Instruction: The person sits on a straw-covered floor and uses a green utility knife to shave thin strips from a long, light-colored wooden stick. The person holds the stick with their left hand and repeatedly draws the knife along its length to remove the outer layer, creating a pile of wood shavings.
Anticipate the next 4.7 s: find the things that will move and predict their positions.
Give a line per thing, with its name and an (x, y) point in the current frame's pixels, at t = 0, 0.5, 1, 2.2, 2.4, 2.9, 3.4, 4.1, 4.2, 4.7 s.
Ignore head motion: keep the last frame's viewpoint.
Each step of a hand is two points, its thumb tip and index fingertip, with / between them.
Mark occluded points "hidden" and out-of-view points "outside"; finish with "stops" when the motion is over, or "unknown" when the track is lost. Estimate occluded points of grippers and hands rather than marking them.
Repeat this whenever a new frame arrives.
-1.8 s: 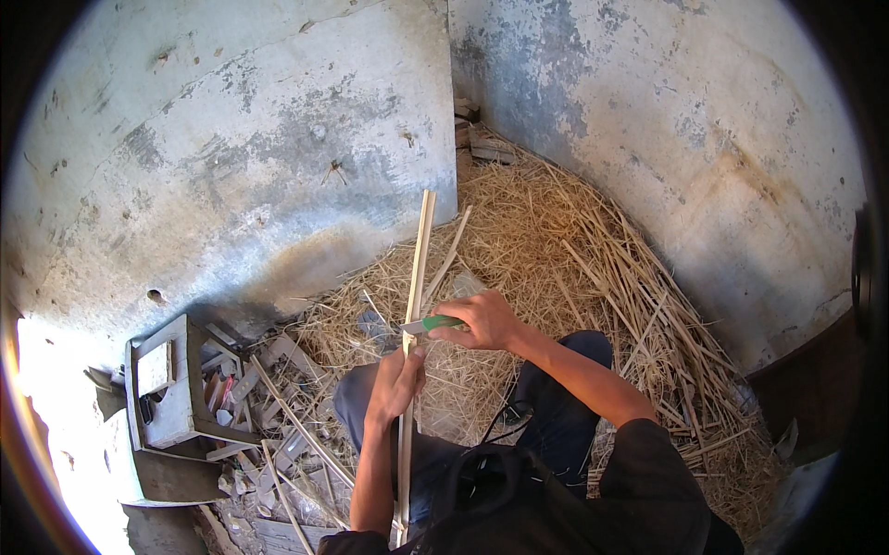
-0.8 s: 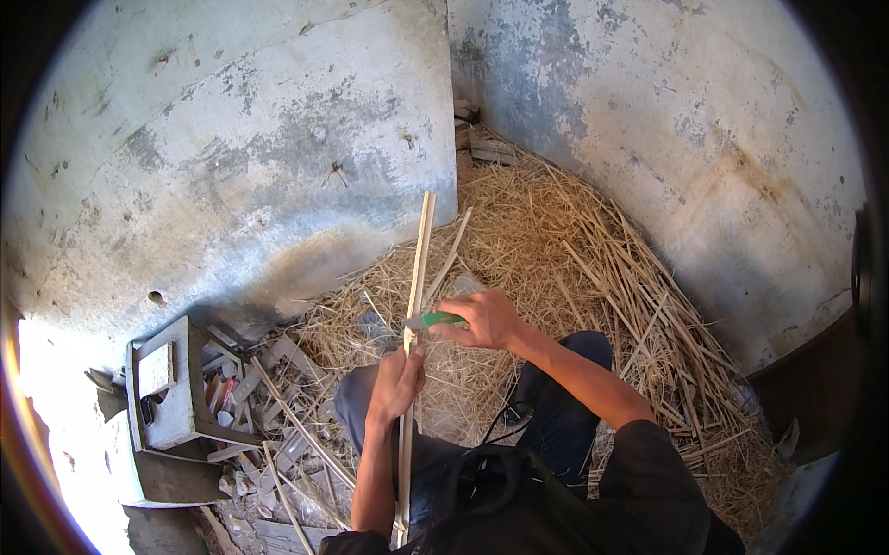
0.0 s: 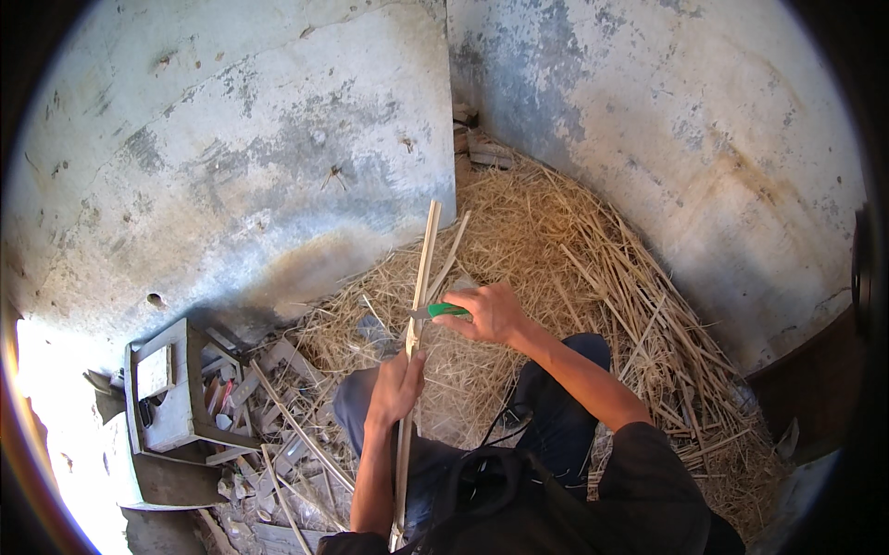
green utility knife: (440, 309) (460, 276) (511, 229) (438, 338) (436, 344) (430, 342) (480, 262) (434, 335) stops
long light-colored wooden stick: (411, 350) (419, 353) (438, 368) (416, 359) (414, 362) (411, 363) (422, 364) (417, 359) stops
left hand: (420, 352)/(417, 375) (426, 364)/(422, 374) (440, 388)/(434, 406) (426, 380)/(431, 356) (425, 377)/(432, 367) (422, 375)/(426, 376) (430, 389)/(430, 390) (430, 368)/(428, 392) (427, 366)/(425, 394) (423, 367)/(422, 373)
right hand: (438, 320)/(446, 303) (455, 281)/(465, 275) (506, 233)/(505, 234) (438, 352)/(443, 331) (437, 357)/(440, 338) (431, 355)/(437, 336) (475, 267)/(476, 263) (433, 350)/(438, 335) stops

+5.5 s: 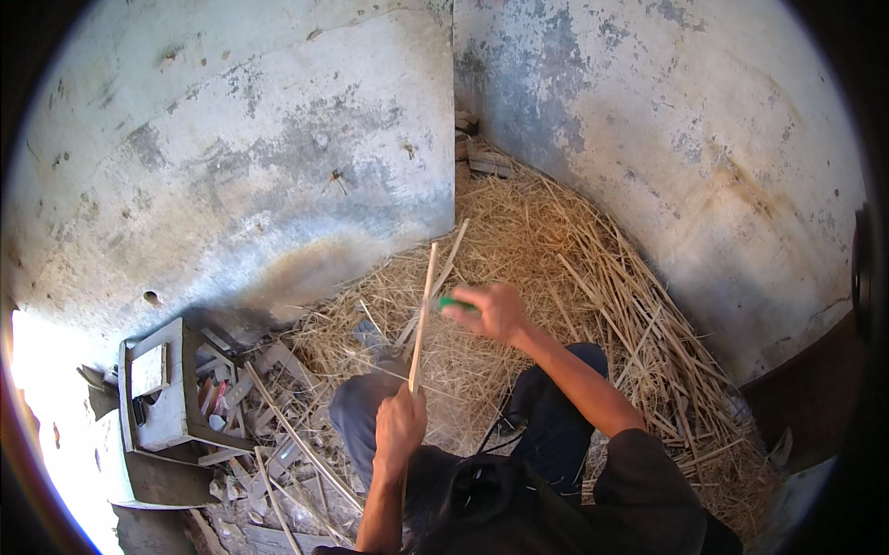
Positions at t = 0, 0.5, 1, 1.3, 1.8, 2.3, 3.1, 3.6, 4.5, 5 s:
green utility knife: (447, 302) (477, 282) (429, 347) (426, 343) (431, 335) (448, 296) (433, 346) (430, 345) (520, 224) (434, 348)
long light-colored wooden stick: (414, 376) (412, 375) (409, 368) (407, 367) (408, 364) (411, 378) (404, 363) (410, 363) (445, 401) (413, 367)
left hand: (420, 395)/(414, 399) (419, 394)/(418, 402) (420, 387)/(420, 398) (420, 385)/(418, 396) (418, 387)/(417, 397) (421, 409)/(419, 417) (417, 380)/(421, 397) (422, 368)/(422, 382) (441, 423)/(436, 434) (421, 377)/(415, 380)
right hand: (449, 305)/(458, 295) (469, 289)/(471, 286) (427, 359)/(434, 342) (426, 355)/(435, 338) (429, 344)/(441, 328) (449, 294)/(460, 284) (431, 358)/(440, 341) (428, 358)/(438, 341) (510, 232)/(507, 240) (432, 361)/(439, 343)

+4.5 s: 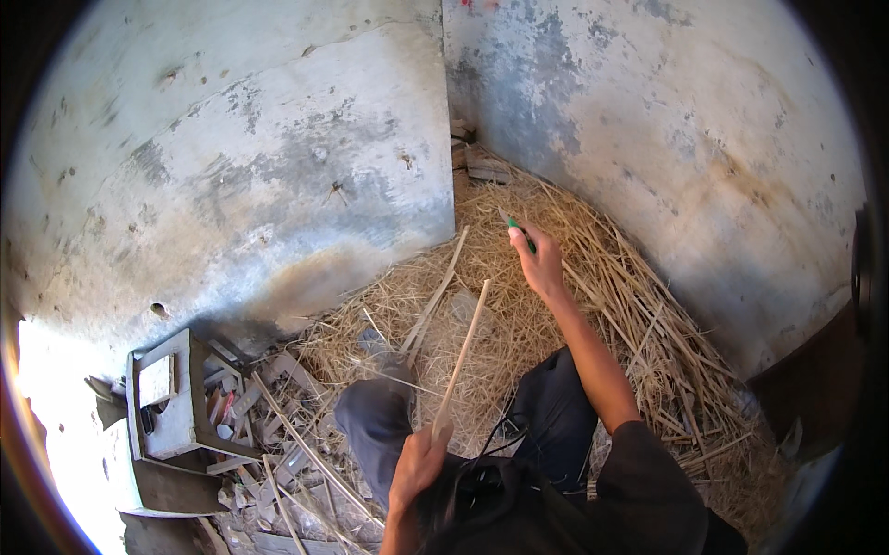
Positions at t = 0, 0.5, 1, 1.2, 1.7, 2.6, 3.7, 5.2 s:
green utility knife: (517, 228) (435, 350) (442, 338) (442, 329) (481, 264) (430, 351) stops
long light-colored wooden stick: (447, 402) (415, 369) (419, 363) (418, 365) (429, 383) (411, 367) stops
left hand: (444, 424)/(440, 435) (423, 379)/(418, 382) (426, 376)/(417, 381) (425, 380)/(416, 385) (432, 406)/(424, 408) (419, 372)/(415, 378) (419, 373)/(413, 372) (416, 384)/(408, 385)
right hand: (507, 235)/(506, 244) (433, 363)/(440, 345) (437, 350)/(445, 334) (439, 338)/(448, 322) (477, 270)/(482, 263) (428, 363)/(434, 348) (434, 339)/(444, 327) (431, 356)/(440, 340)

